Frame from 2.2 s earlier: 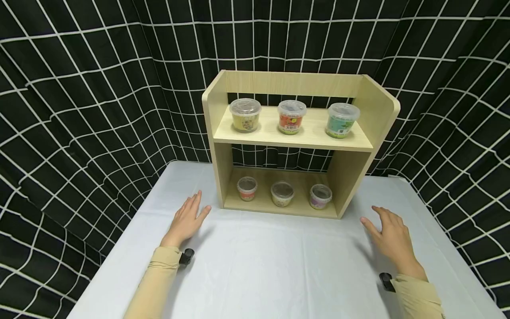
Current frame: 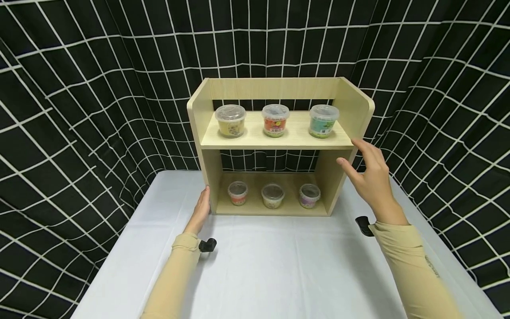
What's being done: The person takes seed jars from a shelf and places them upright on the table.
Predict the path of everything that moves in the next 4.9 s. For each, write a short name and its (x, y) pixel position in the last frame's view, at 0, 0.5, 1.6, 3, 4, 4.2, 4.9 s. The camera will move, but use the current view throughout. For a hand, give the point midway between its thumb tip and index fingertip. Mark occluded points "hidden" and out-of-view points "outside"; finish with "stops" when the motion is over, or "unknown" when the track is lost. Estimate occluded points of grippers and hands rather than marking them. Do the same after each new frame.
seed jar with teal label: (323, 121) (323, 121) (323, 121) (321, 120) (328, 120) (325, 124) (291, 162)
right hand: (350, 150) (341, 131) (336, 114) (330, 115) (337, 117) (333, 122) (299, 162)

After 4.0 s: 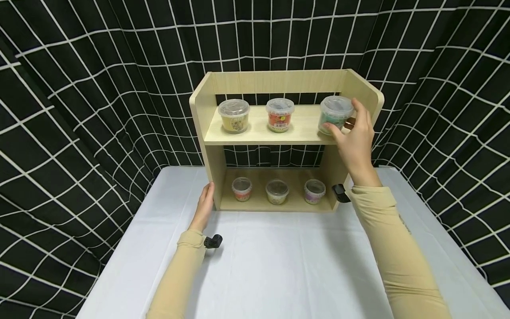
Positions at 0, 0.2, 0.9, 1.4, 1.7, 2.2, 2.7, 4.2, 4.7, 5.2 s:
seed jar with teal label: (335, 115) (332, 119) (296, 158) (270, 184) (261, 193) (246, 208) (240, 217) (240, 221) stops
right hand: (344, 111) (341, 116) (304, 159) (278, 186) (267, 194) (252, 208) (247, 217) (247, 220) (253, 219) (273, 208)

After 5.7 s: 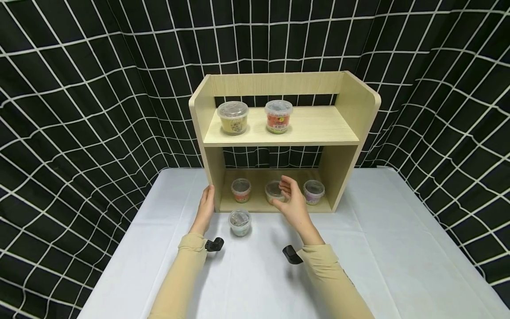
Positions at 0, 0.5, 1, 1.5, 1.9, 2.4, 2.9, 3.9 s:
right hand: (282, 188) (283, 172) (285, 160) (286, 148) (289, 139) (294, 130) (294, 116) (290, 108)

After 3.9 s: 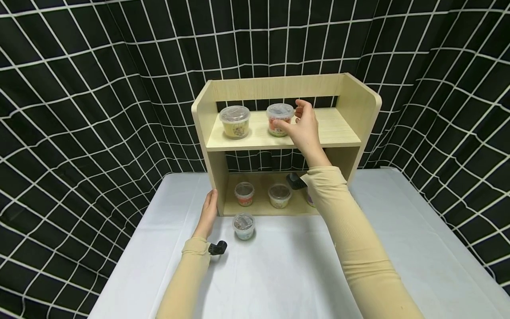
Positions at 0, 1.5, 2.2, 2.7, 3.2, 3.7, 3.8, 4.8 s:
seed jar with red label: (280, 120) (281, 118) (277, 116) (275, 124) (278, 145) (281, 170) (280, 173) (278, 204)
right hand: (290, 110) (288, 113) (286, 111) (285, 120) (289, 141) (291, 168) (291, 171) (287, 204)

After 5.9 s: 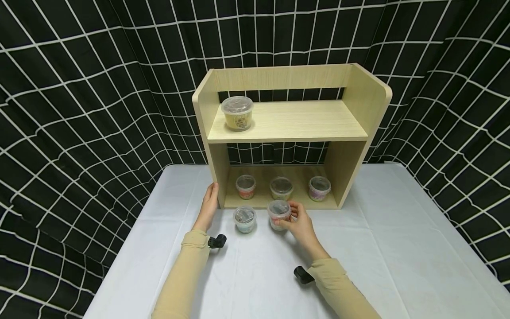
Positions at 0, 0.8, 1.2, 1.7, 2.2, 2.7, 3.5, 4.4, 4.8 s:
right hand: (287, 213) (287, 217) (287, 218) (287, 221) (288, 223) (291, 218) (293, 157) (287, 123) (276, 119)

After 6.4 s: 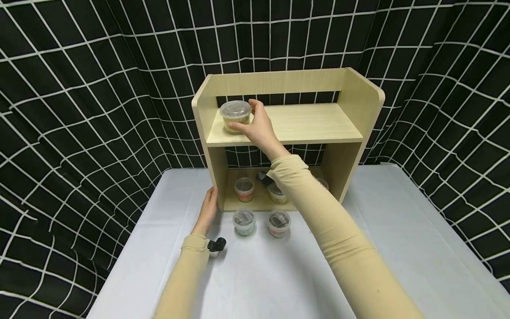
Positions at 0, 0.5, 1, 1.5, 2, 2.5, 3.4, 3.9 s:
seed jar with yellow label: (236, 117) (235, 117) (237, 117) (241, 110) (254, 110) (270, 119) (298, 161) (308, 179)
right hand: (244, 111) (243, 112) (246, 112) (251, 106) (266, 108) (282, 119) (311, 165) (321, 181)

